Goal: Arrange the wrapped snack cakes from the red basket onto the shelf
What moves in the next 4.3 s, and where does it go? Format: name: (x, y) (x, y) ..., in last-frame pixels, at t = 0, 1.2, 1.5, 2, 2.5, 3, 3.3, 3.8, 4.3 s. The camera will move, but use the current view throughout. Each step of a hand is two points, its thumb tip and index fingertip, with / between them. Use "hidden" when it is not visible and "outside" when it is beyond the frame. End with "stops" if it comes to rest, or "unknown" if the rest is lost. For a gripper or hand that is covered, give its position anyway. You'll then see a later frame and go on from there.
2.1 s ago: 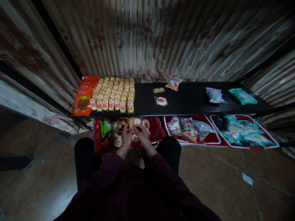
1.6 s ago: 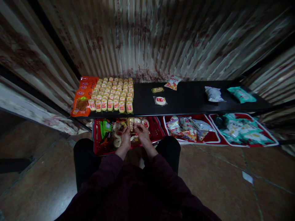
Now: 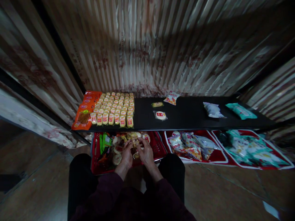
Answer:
yellow wrapped snack cake with red label: (136, 144) (140, 135) (142, 131) (142, 125) (142, 119) (142, 115) (142, 111) (142, 105) (141, 101)
left hand: (133, 143)/(131, 141) (139, 142)/(140, 137) (138, 139)/(141, 133) (138, 134)/(140, 126) (140, 127)/(141, 121) (141, 122)/(142, 117) (142, 118)/(142, 113) (142, 109)/(142, 107) (142, 102)/(141, 102)
right hand: (138, 143)/(137, 139) (141, 139)/(141, 137) (142, 136)/(142, 132) (143, 128)/(143, 126) (143, 122)/(143, 121) (143, 118)/(143, 116) (143, 114)/(142, 113) (143, 108)/(142, 107) (142, 104)/(141, 103)

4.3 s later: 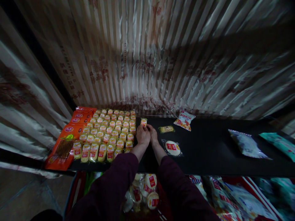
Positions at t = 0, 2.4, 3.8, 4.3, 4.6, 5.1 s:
yellow wrapped snack cake with red label: (143, 123) (138, 117) stops
left hand: (145, 127)/(144, 126) (135, 122)/(135, 115) (111, 119)/(108, 113) (110, 121)/(108, 115) (111, 120)/(108, 114) (133, 139)/(132, 128)
right hand: (145, 128)/(144, 126) (139, 117)/(138, 115) (130, 121)/(131, 115) (129, 120)/(129, 116) (131, 119)/(131, 116) (142, 120)/(140, 118)

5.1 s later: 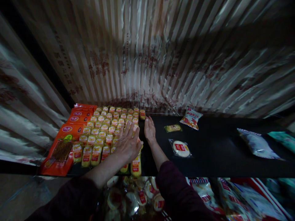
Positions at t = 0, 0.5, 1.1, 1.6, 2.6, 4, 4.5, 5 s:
left hand: (140, 141)/(138, 128) (144, 168)/(142, 150) (140, 160)/(140, 145) (143, 161)/(140, 146) (143, 162)/(141, 147) (132, 174)/(134, 158) (132, 172)/(134, 156) (134, 168)/(134, 152)
right hand: (148, 119)/(145, 117) (148, 142)/(142, 137) (145, 141)/(140, 135) (147, 137)/(142, 131) (139, 187)/(143, 176) (140, 167)/(141, 156) (137, 155)/(138, 146) (138, 151)/(138, 146)

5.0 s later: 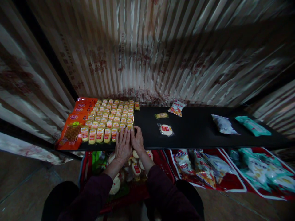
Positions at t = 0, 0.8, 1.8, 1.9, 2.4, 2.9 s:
right hand: (133, 130)/(133, 127) (136, 117)/(129, 120) (137, 119)/(132, 119) (137, 119)/(132, 119) (139, 124)/(135, 121) (140, 129)/(138, 124)

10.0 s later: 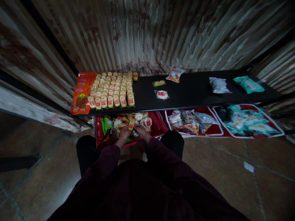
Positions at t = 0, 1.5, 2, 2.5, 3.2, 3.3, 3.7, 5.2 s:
yellow wrapped snack cake with red label: (131, 125) (132, 124) (134, 126) (132, 127) (132, 127) (132, 127) (133, 126) (138, 125)
left hand: (130, 132)/(130, 127) (132, 128)/(131, 127) (133, 128)/(132, 126) (131, 126)/(131, 126) (131, 127)/(131, 127) (131, 127)/(130, 128) (132, 127)/(131, 126) (138, 130)/(135, 125)
right hand: (131, 126)/(133, 126) (134, 126)/(136, 123) (134, 127)/(135, 124) (134, 127)/(134, 124) (135, 129)/(132, 126) (136, 130)/(133, 126) (137, 129)/(134, 123) (140, 126)/(139, 123)

